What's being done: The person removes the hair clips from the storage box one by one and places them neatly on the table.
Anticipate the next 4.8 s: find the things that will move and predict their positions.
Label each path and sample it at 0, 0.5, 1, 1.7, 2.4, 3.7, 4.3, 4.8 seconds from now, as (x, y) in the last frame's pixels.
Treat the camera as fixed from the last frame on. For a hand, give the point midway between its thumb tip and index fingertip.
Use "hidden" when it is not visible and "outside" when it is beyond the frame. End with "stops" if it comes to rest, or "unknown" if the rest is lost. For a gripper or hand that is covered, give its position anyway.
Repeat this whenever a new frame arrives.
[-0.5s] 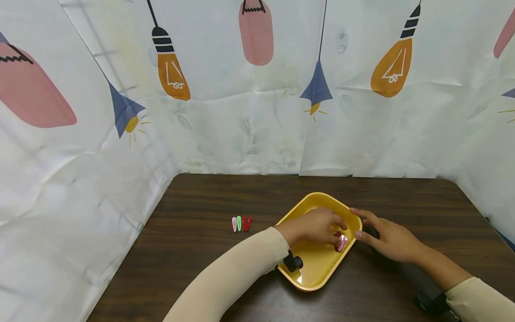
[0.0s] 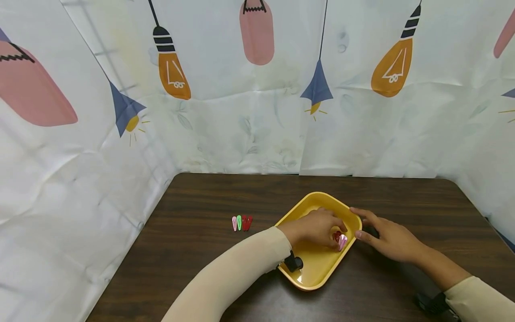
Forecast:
red hair clip: (338, 237) (338, 237) (338, 238) (338, 238) (338, 238) (339, 228) (334, 220) (321, 215)
left hand: (338, 245) (337, 249) (338, 249) (338, 248) (333, 247) (334, 234) (329, 225) (316, 219)

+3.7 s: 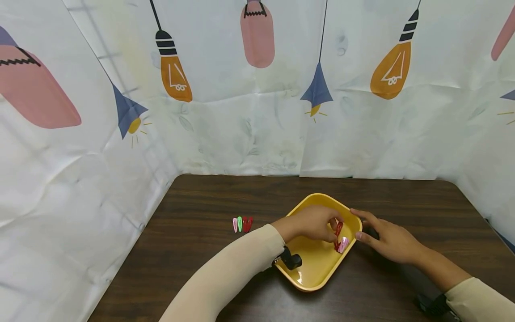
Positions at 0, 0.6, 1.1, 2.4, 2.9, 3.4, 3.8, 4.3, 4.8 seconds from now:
red hair clip: (339, 229) (334, 221) (321, 215) (281, 209) (266, 208) (252, 213) (242, 214) (235, 218) (231, 221)
left hand: (334, 235) (329, 226) (316, 220) (275, 211) (260, 212) (244, 214) (234, 216) (227, 221) (222, 223)

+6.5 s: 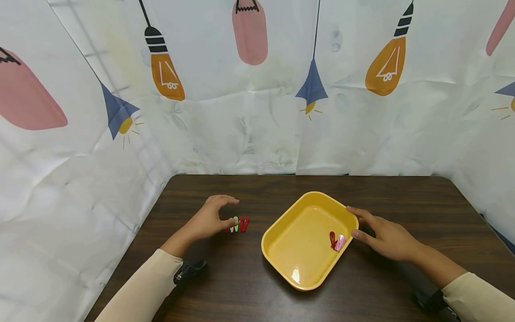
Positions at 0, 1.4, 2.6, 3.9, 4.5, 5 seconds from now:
left hand: (229, 214) (281, 211) (315, 215) (334, 231) (337, 244) (335, 247)

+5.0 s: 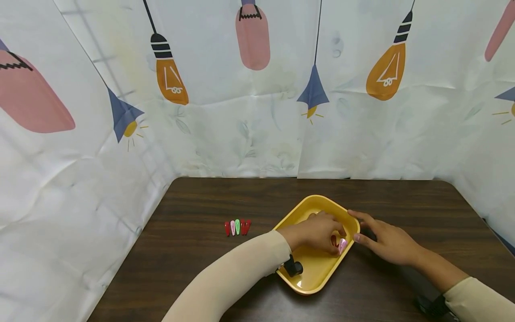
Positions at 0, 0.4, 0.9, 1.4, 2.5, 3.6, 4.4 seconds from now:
light pink hair clip: (341, 245) (341, 245) (341, 245) (343, 241) (329, 224) (296, 207) (274, 210)
left hand: (337, 250) (337, 253) (337, 253) (338, 247) (324, 229) (290, 210) (267, 212)

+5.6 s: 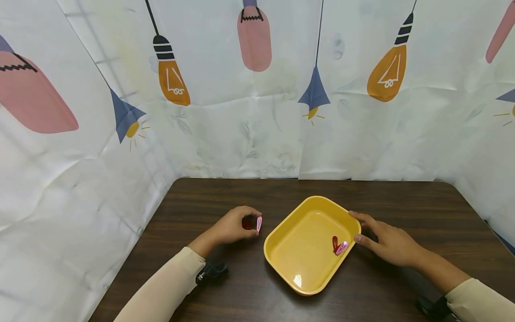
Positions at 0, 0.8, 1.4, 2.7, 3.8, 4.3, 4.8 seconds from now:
left hand: (252, 226) (247, 229) (246, 231) (261, 217) (289, 211) (306, 211) (321, 218)

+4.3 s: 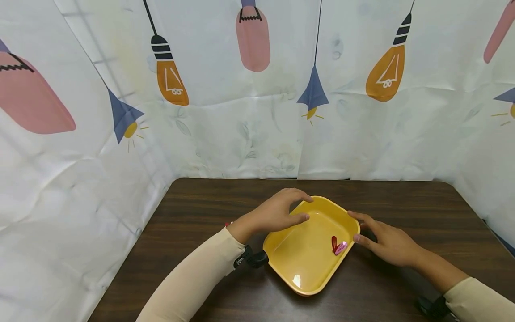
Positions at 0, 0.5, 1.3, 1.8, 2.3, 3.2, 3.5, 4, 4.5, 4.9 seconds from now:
pink hair clip: (340, 248) (340, 248) (340, 248) (340, 248) (340, 248) (340, 248) (340, 248) (341, 244) (340, 240) (336, 232)
left hand: (305, 211) (319, 218) (330, 228) (331, 238) (335, 248) (336, 254) (336, 255) (337, 251) (336, 244) (331, 237)

